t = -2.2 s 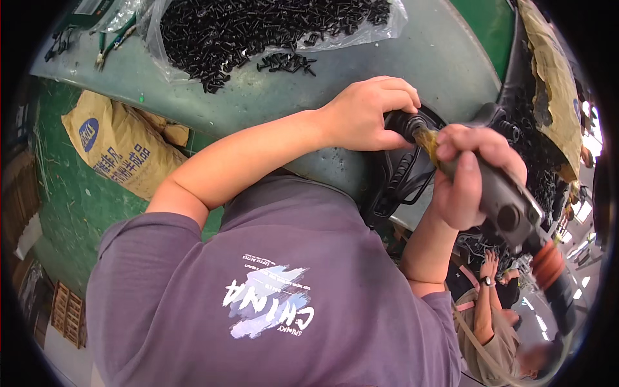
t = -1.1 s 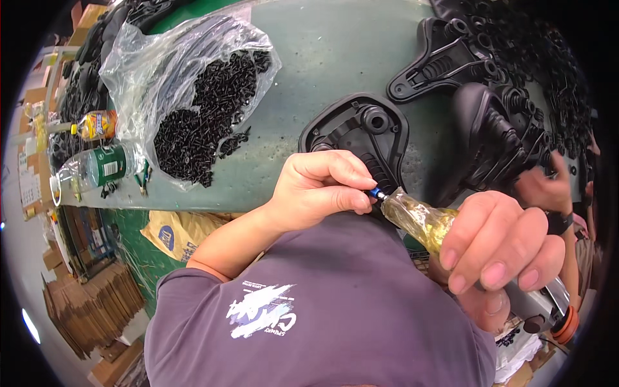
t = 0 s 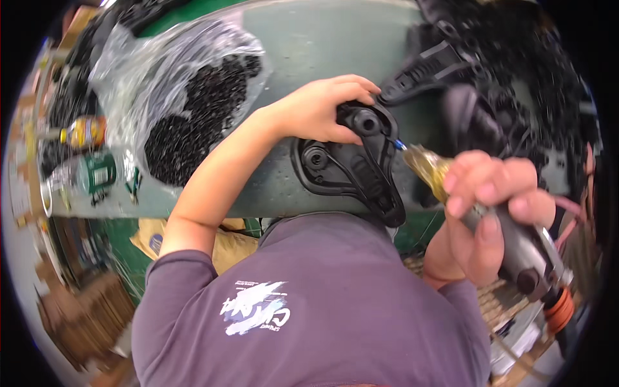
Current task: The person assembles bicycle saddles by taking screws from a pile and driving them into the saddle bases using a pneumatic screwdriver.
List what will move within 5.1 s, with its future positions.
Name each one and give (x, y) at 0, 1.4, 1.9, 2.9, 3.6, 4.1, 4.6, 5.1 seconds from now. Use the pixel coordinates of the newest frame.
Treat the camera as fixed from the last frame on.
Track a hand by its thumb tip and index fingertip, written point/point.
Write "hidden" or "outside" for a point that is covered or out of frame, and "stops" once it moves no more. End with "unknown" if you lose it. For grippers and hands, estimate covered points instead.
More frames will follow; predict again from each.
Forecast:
pneumatic screwdriver: (503, 232) (529, 228) (469, 187) (470, 174) (497, 199) (470, 237) (486, 203) (463, 180)
black bicycle saddle: (350, 160) (287, 34) outside hidden hidden hidden hidden hidden
black bicycle saddle: (435, 66) (435, 66) (432, 59) (333, 120) stops
small black screw: hidden hidden hidden hidden (259, 137) (325, 183) (356, 145) (342, 126)
left hand: (350, 137)/(371, 104) (262, 10)/(249, 2) (398, 90)/(394, 44) (238, 140)/(236, 132) (257, 143)/(254, 136) (313, 192)/(321, 173) (323, 165)/(305, 118) (311, 133)/(291, 95)
right hand: (486, 229)/(529, 205) (513, 203)/(534, 185) (440, 183)/(449, 169) (436, 155)/(448, 135) (477, 191)/(503, 161) (467, 271)/(506, 230) (474, 235)/(508, 189) (451, 187)/(480, 136)

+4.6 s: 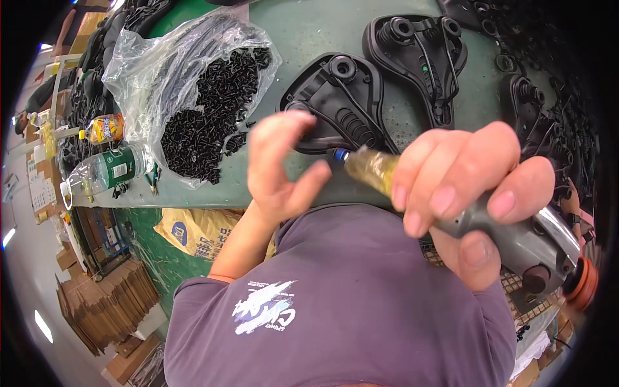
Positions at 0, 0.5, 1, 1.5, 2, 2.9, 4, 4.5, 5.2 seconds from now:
pneumatic screwdriver: (484, 223) (456, 192) (358, 165) (314, 159) (333, 227) (498, 251) (406, 126) (530, 158) (419, 113)
black bicycle saddle: (339, 104) (339, 104) (350, 121) (345, 120) (351, 139) (351, 139) (355, 156) outside outside
black bicycle saddle: (420, 60) (420, 60) (420, 60) (420, 60) (420, 60) (420, 60) (420, 60) (420, 60) (377, 73)
small black screw: (330, 152) (318, 130) (247, 129) hidden hidden hidden hidden hidden hidden
left hand: (327, 160)/(301, 115) (317, 126)/(295, 88) (325, 114)/(307, 96) (331, 112)/(307, 94) (268, 133)/(262, 117) (353, 184)/(361, 180) (356, 132)/(357, 104) outside (254, 91)/(242, 97)
right hand: (467, 256)/(510, 209) (446, 197)/(477, 141) (334, 152)/(331, 96) (285, 142)/(283, 136) (344, 230)/(314, 184) (474, 266)/(515, 219) (349, 115)/(343, 78) (509, 130)/(522, 100) (391, 125)/(394, 111)

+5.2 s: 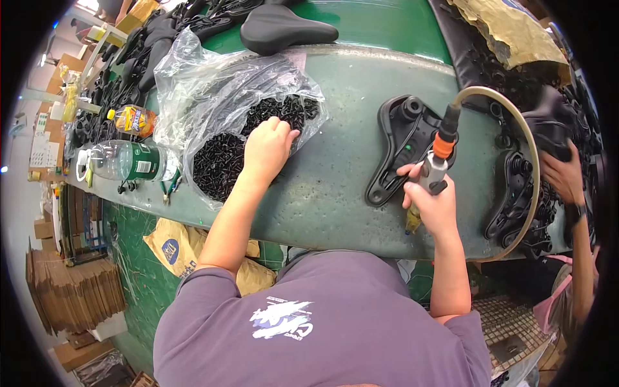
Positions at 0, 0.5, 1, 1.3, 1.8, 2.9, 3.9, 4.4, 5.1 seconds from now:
pneumatic screwdriver: (431, 179) (497, 253) (497, 268) (492, 257) (448, 215) (431, 205) (420, 206) (428, 205) (442, 213)
black bicycle saddle: (406, 143) (410, 187) (410, 187) (408, 190) (406, 196) (408, 200) stops
small black screw: hidden (376, 194) (391, 219) (434, 191) hidden hidden hidden hidden hidden
left hand: (295, 134)/(284, 136) (364, 189)/(381, 187) (383, 219)/(399, 214) (386, 192)/(386, 136) (396, 185)/(388, 159) (393, 185)/(392, 160) stops
right hand: (408, 187)/(412, 176) (484, 259)/(508, 225) (481, 283)/(511, 261) (480, 256)/(512, 237) (442, 202)/(467, 175) (439, 204)/(439, 157) (412, 203)/(433, 174) (426, 194)/(440, 155) (445, 207)/(460, 161)

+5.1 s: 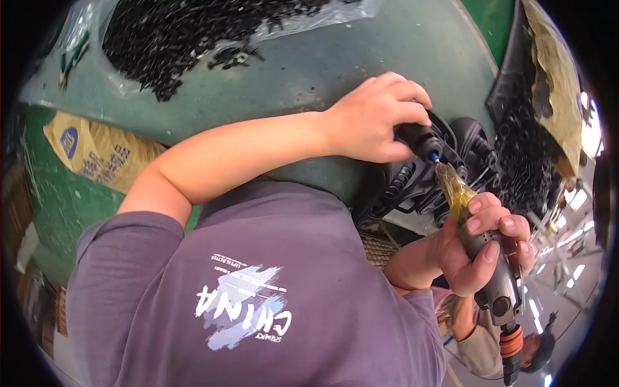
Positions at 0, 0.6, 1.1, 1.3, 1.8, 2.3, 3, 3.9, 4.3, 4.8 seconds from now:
pneumatic screwdriver: (488, 261) (501, 271) (488, 253) (501, 244) (490, 246) (486, 261) (477, 260) (501, 277) (494, 241) (491, 253)
black bicycle saddle: (401, 166) (409, 157) (410, 162) (404, 166) (403, 165) (414, 164) (407, 168) (416, 164) (401, 161) (413, 165)
left hand: (404, 148)/(423, 126) (393, 141)/(417, 118) (398, 145)/(423, 123) (403, 148)/(423, 127) (404, 147)/(422, 125) (401, 147)/(422, 123) (402, 146)/(424, 123) (401, 146)/(421, 120) (398, 141)/(418, 116) (403, 147)/(422, 122)
right hand: (489, 252)/(535, 248) (488, 243)/(524, 247) (471, 211)/(513, 220) (494, 214)/(534, 207) (488, 221)/(531, 218) (473, 226)/(513, 239) (475, 235)/(513, 241) (494, 259)/(543, 256) (479, 193)/(500, 188) (471, 199)/(512, 209)

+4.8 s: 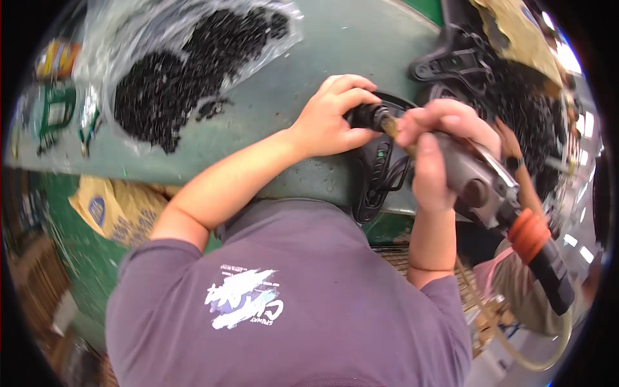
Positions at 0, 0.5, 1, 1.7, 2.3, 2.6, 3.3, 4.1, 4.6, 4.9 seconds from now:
pneumatic screwdriver: (464, 174) (498, 205) (503, 207) (466, 156) (468, 150) (502, 188) (516, 230) (514, 216) (512, 213) (494, 212)
left hand: (370, 134)/(375, 104) (372, 134)/(379, 100) (364, 134)/(379, 99) (374, 133)/(384, 100) (380, 135)/(387, 105) (380, 136)/(393, 104) (371, 132)/(387, 104) (370, 142)/(377, 112) (363, 144)/(368, 116) (367, 144)/(378, 121)
right hand: (417, 136)/(453, 118) (491, 180)/(532, 156) (481, 178)/(516, 161) (416, 123)/(444, 98) (434, 121)/(467, 87) (507, 180)/(532, 156) (540, 241)/(544, 231) (534, 213)/(531, 211) (532, 212)/(531, 194) (520, 216)/(532, 198)

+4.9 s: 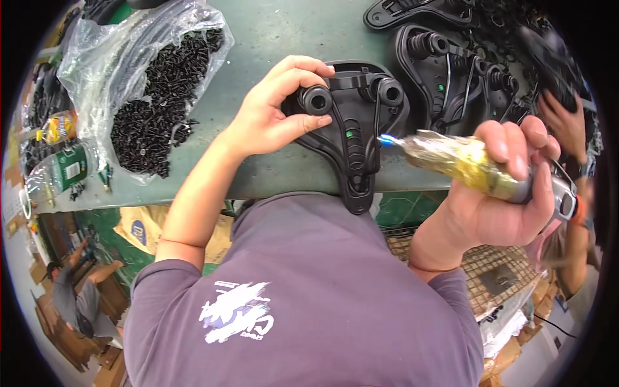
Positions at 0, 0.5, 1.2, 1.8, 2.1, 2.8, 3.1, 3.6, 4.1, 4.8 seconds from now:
pneumatic screwdriver: (503, 176) (460, 167) (388, 110) (373, 177) (357, 158) (312, 219) (454, 191) (494, 237) (518, 237) (491, 249)
black bicycle saddle: (348, 121) (348, 125) (340, 141) (342, 137) (341, 140) (330, 131) (330, 125) stops
small black screw: hidden hidden hidden hidden hidden hidden hidden hidden (359, 186) (343, 172)
left hand: (323, 121)/(323, 93) (327, 118)/(322, 75) (343, 113)/(330, 76) (342, 116)/(330, 81) (339, 115)/(328, 79) (317, 140)/(301, 106) (193, 126)/(188, 118) (241, 118)/(239, 106) (353, 206)/(379, 183) (343, 178)/(357, 172)
right hand: (545, 178)/(558, 144) (407, 123)/(460, 46) (373, 89)/(363, 20) (368, 144)/(366, 94) (349, 132)/(355, 78) (340, 224)/(251, 142) (475, 225)/(515, 154) (507, 262)/(554, 238) (563, 266)/(573, 239) (491, 300)/(546, 244)

